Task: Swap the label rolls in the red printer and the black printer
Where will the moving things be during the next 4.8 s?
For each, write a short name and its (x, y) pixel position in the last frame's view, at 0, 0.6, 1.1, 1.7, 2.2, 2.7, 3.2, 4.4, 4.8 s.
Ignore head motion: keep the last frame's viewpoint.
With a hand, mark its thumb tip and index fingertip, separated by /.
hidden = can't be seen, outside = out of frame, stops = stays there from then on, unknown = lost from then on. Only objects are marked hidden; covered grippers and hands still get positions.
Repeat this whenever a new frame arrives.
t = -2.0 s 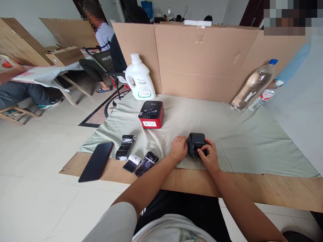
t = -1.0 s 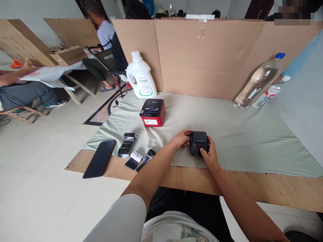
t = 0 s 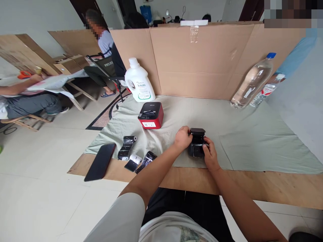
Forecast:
black label roll: (147, 159) (147, 159) (147, 159) (147, 159) (149, 160) (198, 138) (203, 136) (199, 139) (199, 140)
black label roll: hidden hidden (200, 138) (141, 151) (132, 153) stops
left hand: (190, 133)/(190, 132) (198, 141)/(198, 139) (197, 141)/(198, 138) (143, 149)/(150, 145) (149, 159)/(155, 153) (196, 139)/(197, 134) (197, 136)/(204, 130) (189, 133)/(195, 135) (192, 129)/(195, 125)
right hand: (204, 145)/(203, 138) (204, 144)/(202, 138) (208, 144)/(203, 139) (206, 144)/(203, 139) (205, 144)/(203, 138) (198, 147)/(204, 137) (202, 147)/(205, 139) (207, 149)/(200, 144) (202, 147)/(201, 145)

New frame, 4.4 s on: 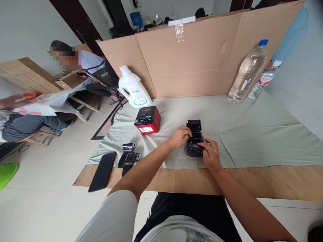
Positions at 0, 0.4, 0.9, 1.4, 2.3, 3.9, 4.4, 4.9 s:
black portable printer: (195, 143) (194, 143) (195, 143) (195, 142) (231, 112) (240, 114) stops
red printer with black lid: (147, 120) (147, 120) (147, 120) (147, 120) (147, 120) (191, 127) stops
left hand: (186, 135)/(192, 136) (188, 130)/(191, 125) (195, 151)/(195, 142) (193, 151)/(195, 142) (197, 156)/(198, 144) unknown
right hand: (206, 149)/(198, 144) (201, 147)/(199, 145) (198, 148)/(199, 140) (196, 148)/(198, 142) (225, 118)/(235, 110) (199, 143)/(202, 126) (201, 132)/(197, 126) (196, 134)/(195, 133)

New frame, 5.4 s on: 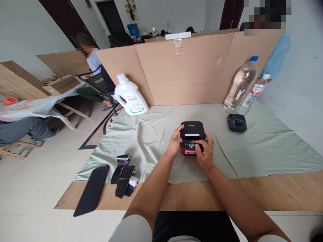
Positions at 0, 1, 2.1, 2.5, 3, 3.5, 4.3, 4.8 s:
black label roll: (123, 160) (123, 160) (123, 160) (116, 170) (192, 140) stops
left hand: (182, 142)/(184, 125) (192, 137)/(193, 135) (117, 162)/(121, 155) (114, 171)/(118, 164) (189, 138)/(190, 133) (190, 136)/(190, 134) (193, 127)/(193, 134) (193, 131)/(193, 135)
right hand: (197, 145)/(195, 143) (204, 145)/(201, 137) (203, 145)/(201, 138) (202, 144)/(201, 138) (193, 148)/(202, 135) (188, 154)/(190, 141) (189, 150)/(189, 146) (201, 148)/(198, 149)

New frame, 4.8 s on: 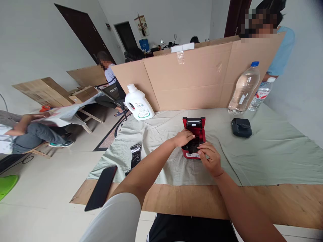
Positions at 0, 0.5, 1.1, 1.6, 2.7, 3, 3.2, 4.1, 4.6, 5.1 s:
black portable printer: (241, 128) (241, 128) (241, 128) (241, 128) (241, 128) (241, 128) (241, 128) (206, 141) (196, 154) (197, 154)
red printer with black lid: (194, 143) (194, 142) (194, 141) (194, 141) (154, 128) (151, 128) stops
left hand: (195, 135)/(195, 140) (186, 122)/(188, 116) (187, 149)/(187, 137) (187, 149)/(185, 139) (142, 126)/(147, 124) (138, 129)/(138, 127) (155, 133)/(152, 128) (197, 178)/(200, 164) (189, 172)/(191, 170) (186, 153)/(187, 145)
right hand: (200, 152)/(198, 153) (194, 154)/(196, 151) (192, 153)/(199, 141) (192, 152)/(200, 140) unknown

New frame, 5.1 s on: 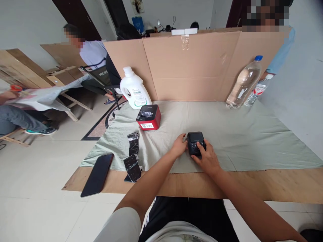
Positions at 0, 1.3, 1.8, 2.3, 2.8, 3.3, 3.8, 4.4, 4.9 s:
white label roll with dark tail: (128, 178) (128, 178) (128, 178) (128, 178) (128, 178) (128, 178) (129, 187) (199, 138) (199, 138)
black label roll: hidden hidden (197, 140) (199, 142) (181, 137) (145, 169) (149, 169) stops
black label roll: (132, 166) (132, 166) (132, 166) (132, 166) (132, 166) (132, 166) (114, 189) (118, 170) (118, 170)
left hand: (186, 142)/(187, 135) (189, 141)/(189, 136) (188, 136)/(191, 126) (198, 139)/(198, 138) (180, 136)/(182, 132) (138, 166)/(142, 163) (124, 187)/(128, 184) (198, 139)/(198, 136) (190, 138)/(199, 136)
right hand: (193, 154)/(197, 143) (193, 152)/(198, 138) (193, 152)/(203, 136) (195, 151)/(203, 137) (195, 151)/(203, 138) (195, 150)/(202, 137) (196, 149)/(202, 137) (198, 149)/(200, 141) (202, 146)/(204, 137)

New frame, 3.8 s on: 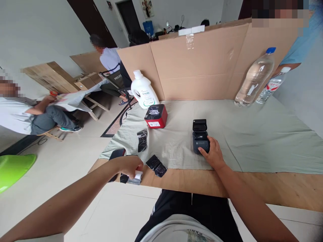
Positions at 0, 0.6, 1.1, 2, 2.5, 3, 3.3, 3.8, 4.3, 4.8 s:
black portable printer: (201, 139) (202, 140) (202, 140) (202, 139) (203, 140) (201, 140) (200, 140) (222, 119) (248, 119) (244, 119)
white label roll with dark tail: (136, 177) (204, 135) (203, 136) (203, 136) hidden hidden hidden hidden hidden hidden
black label roll: (124, 177) (129, 163) stops
left hand: (133, 177)/(136, 175) (202, 137)/(202, 134) (194, 136)/(204, 134) (195, 128)/(198, 119) (200, 144)/(201, 135) (199, 145)/(197, 136) (192, 141)/(192, 134) (199, 147)/(198, 139) (203, 152)/(202, 142) (175, 133)/(176, 131)
right hand: (199, 147)/(207, 136) (202, 147)/(204, 139) (206, 144)/(208, 135) (204, 146)/(203, 143) (204, 146)/(206, 138) (203, 146)/(205, 138) (198, 146)/(208, 135) (218, 126)/(233, 116) (241, 126)/(265, 120) (235, 138)/(251, 133)

